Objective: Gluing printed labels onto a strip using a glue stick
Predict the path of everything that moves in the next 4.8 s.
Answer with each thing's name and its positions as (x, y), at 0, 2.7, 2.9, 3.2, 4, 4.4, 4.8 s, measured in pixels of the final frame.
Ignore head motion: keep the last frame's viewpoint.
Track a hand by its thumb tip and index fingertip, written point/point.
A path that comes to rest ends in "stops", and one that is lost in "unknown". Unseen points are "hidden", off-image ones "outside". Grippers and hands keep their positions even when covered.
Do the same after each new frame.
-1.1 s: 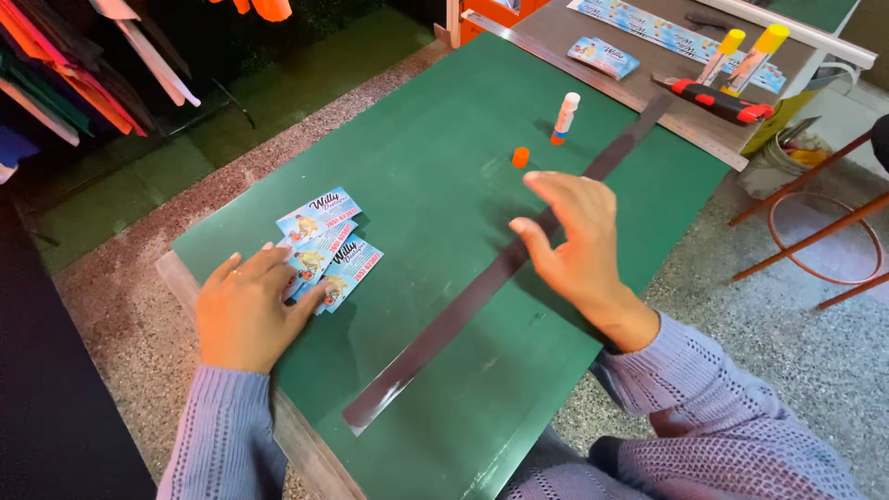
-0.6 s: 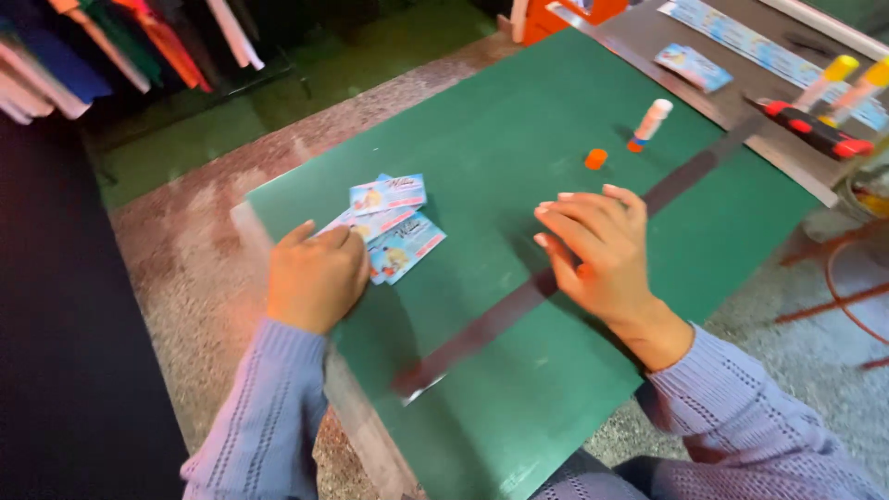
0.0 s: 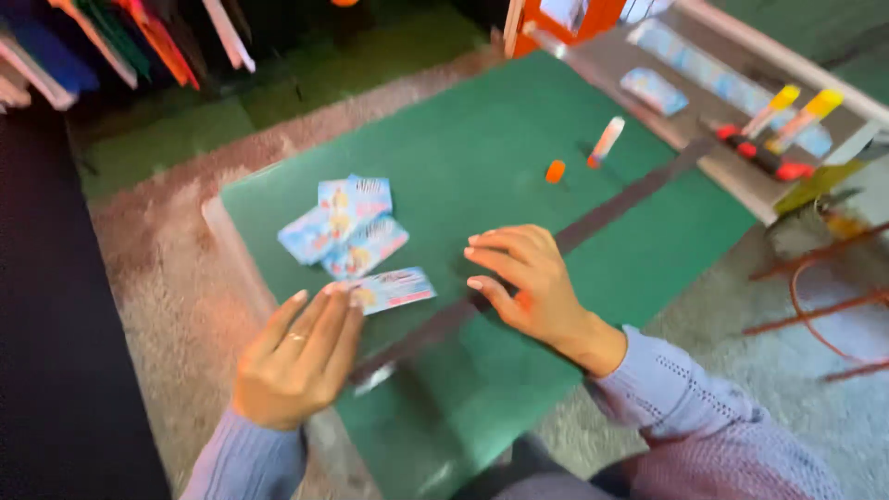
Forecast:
blue printed label: (389, 290) hidden (516, 314) (544, 360) (408, 352) stops
left hand: (354, 315)/(358, 307) (195, 210)/(228, 213) (213, 280)/(260, 259) (259, 305)/(272, 260) (340, 432)/(339, 403) (345, 420)/(339, 397) (349, 417)/(343, 394)

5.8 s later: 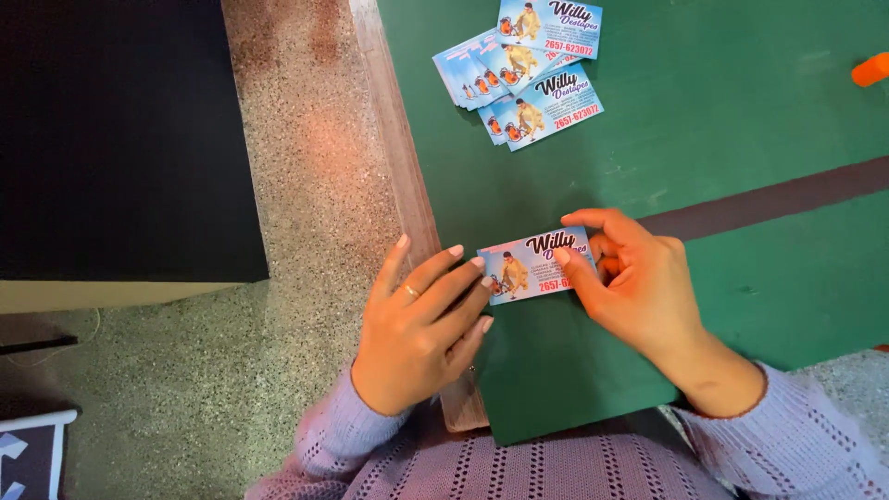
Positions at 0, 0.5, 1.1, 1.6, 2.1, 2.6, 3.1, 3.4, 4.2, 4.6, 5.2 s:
blue printed label: (549, 25) (549, 25) (549, 25) (549, 25) (544, 20) (658, 208) (636, 243) stops
left hand: (490, 312)/(493, 286) (481, 310)/(487, 284) (479, 311)/(484, 284) (487, 303)/(484, 299) (489, 271)/(470, 292) (567, 300)/(572, 278) (551, 290)/(571, 272) (554, 289)/(573, 273) (555, 285)/(573, 269) (562, 284)/(572, 269) (569, 281)/(571, 270)
right hand: (568, 252)/(564, 223) (557, 254)/(592, 217) (468, 407)/(484, 264) (626, 106)/(602, 54) (559, 40)/outside (686, 202)/(677, 175) (660, 215)/(644, 208) (659, 217)/(643, 206) stops

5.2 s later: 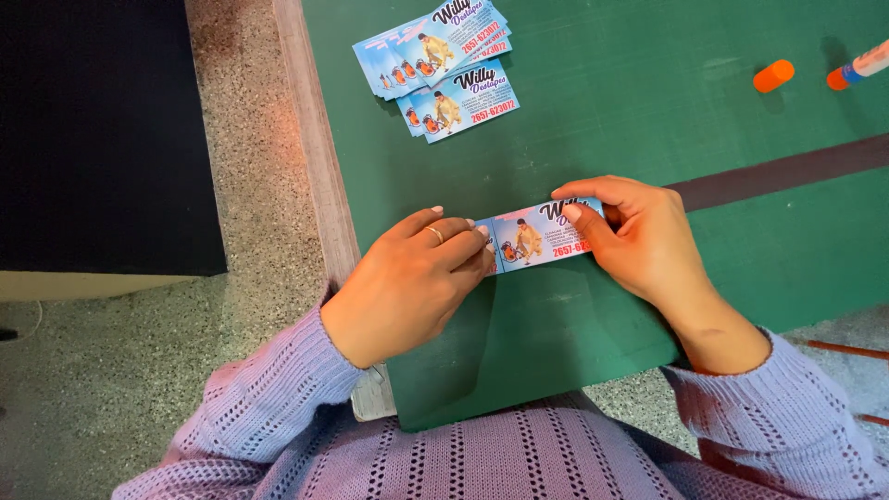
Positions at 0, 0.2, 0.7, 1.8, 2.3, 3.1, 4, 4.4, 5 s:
blue printed label: (450, 39) (450, 39) (450, 39) (450, 39) (450, 39) (471, 20) (658, 205) (650, 213) (652, 213)
left hand: (479, 269)/(484, 259) (479, 267)/(483, 261) (476, 268)/(485, 258) (467, 282)/(507, 249) (461, 277)/(506, 246) (475, 274)/(493, 254) (581, 235)/(593, 233) (584, 235)/(581, 232) (587, 247)/(587, 229)
right hand: (565, 208)/(555, 200) (565, 208)/(555, 201) (567, 210)/(555, 200) (509, 284)/(523, 214) (533, 297)/(554, 206) (498, 12)/outside (679, 192)/(669, 167) (678, 203)/(669, 170) (672, 200)/(660, 176)

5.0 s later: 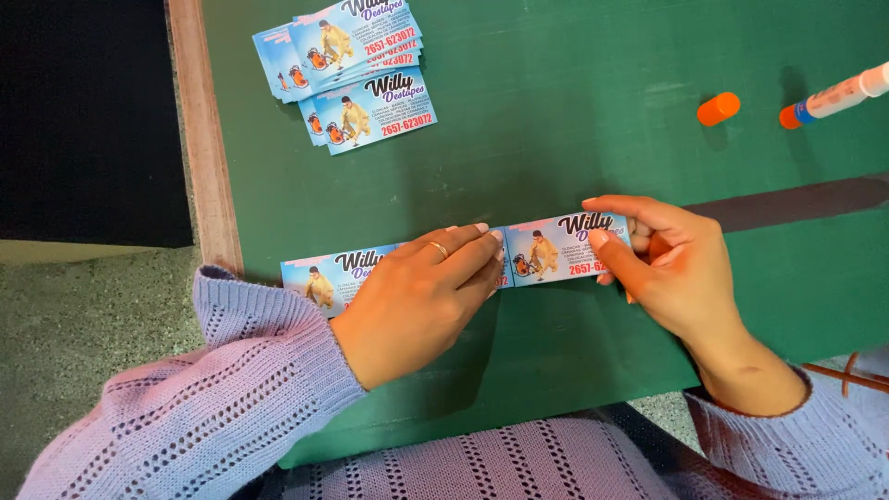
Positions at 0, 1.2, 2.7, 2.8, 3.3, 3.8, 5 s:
left hand: (492, 280)/(495, 261) (495, 276)/(500, 261) (497, 277)/(503, 266) (485, 269)/(503, 263) (492, 278)/(511, 258) (494, 277)/(515, 256) (487, 281)/(521, 253)
right hand: (592, 235)/(583, 207) (592, 234)/(586, 205) (538, 306)/(541, 219) (519, 317)/(522, 225) (519, 334)/(535, 242) stops

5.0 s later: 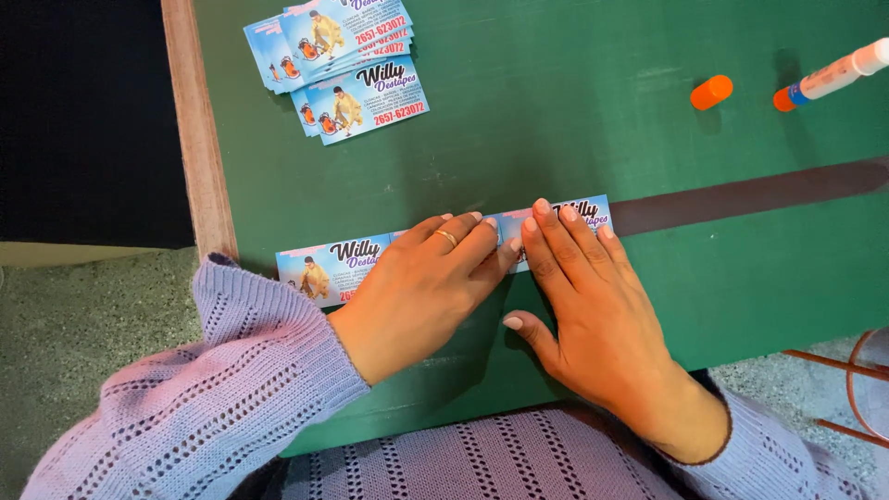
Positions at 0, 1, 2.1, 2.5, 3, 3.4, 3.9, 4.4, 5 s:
blue printed label: (344, 26) (344, 26) (344, 26) (370, 18) (385, 13) (419, 19) (698, 414) (731, 293) (694, 210)
left hand: (481, 269)/(513, 239) (227, 438)/(234, 462) (343, 457)/(375, 430) (304, 417)/(279, 376) (306, 434)/(282, 382) (324, 482)/(302, 433) (641, 398)/(639, 364) (687, 280)/(680, 249) (610, 275)/(612, 225)
right hand: (508, 316)/(526, 228) (521, 312)/(544, 216) (552, 255)/(536, 161) (408, 6)/outside (434, 1)/(466, 1) (456, 2)/outside (731, 402)/(758, 368) (734, 316)/(728, 278) (697, 241)/(691, 226)

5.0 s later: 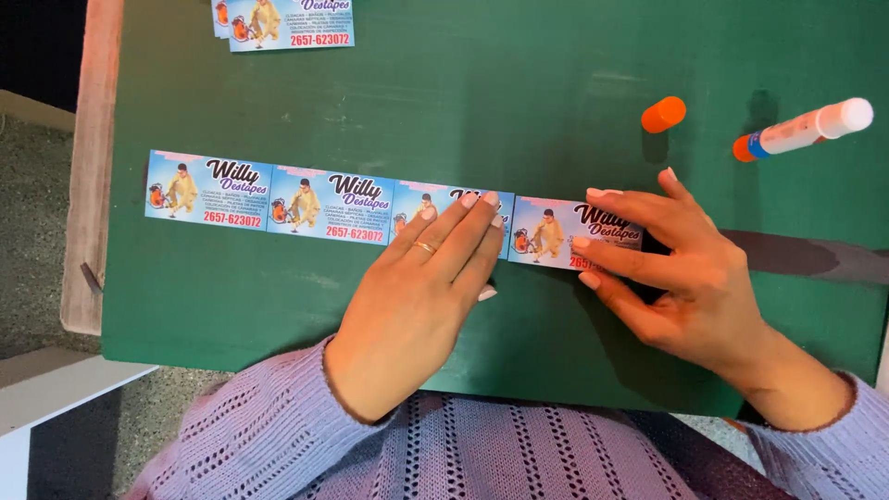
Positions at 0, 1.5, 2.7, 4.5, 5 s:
blue printed label: hidden hidden hidden (562, 79) (689, 445)
left hand: (486, 280)/(500, 228) (444, 276)/(503, 227) (496, 295)/(515, 230) (506, 288)/(507, 222) (647, 426)/(672, 387)
right hand: (585, 273)/(579, 253) (585, 266)/(576, 252) (477, 376)/(514, 225) (642, 61)/(658, 38) (734, 494)/(706, 476)

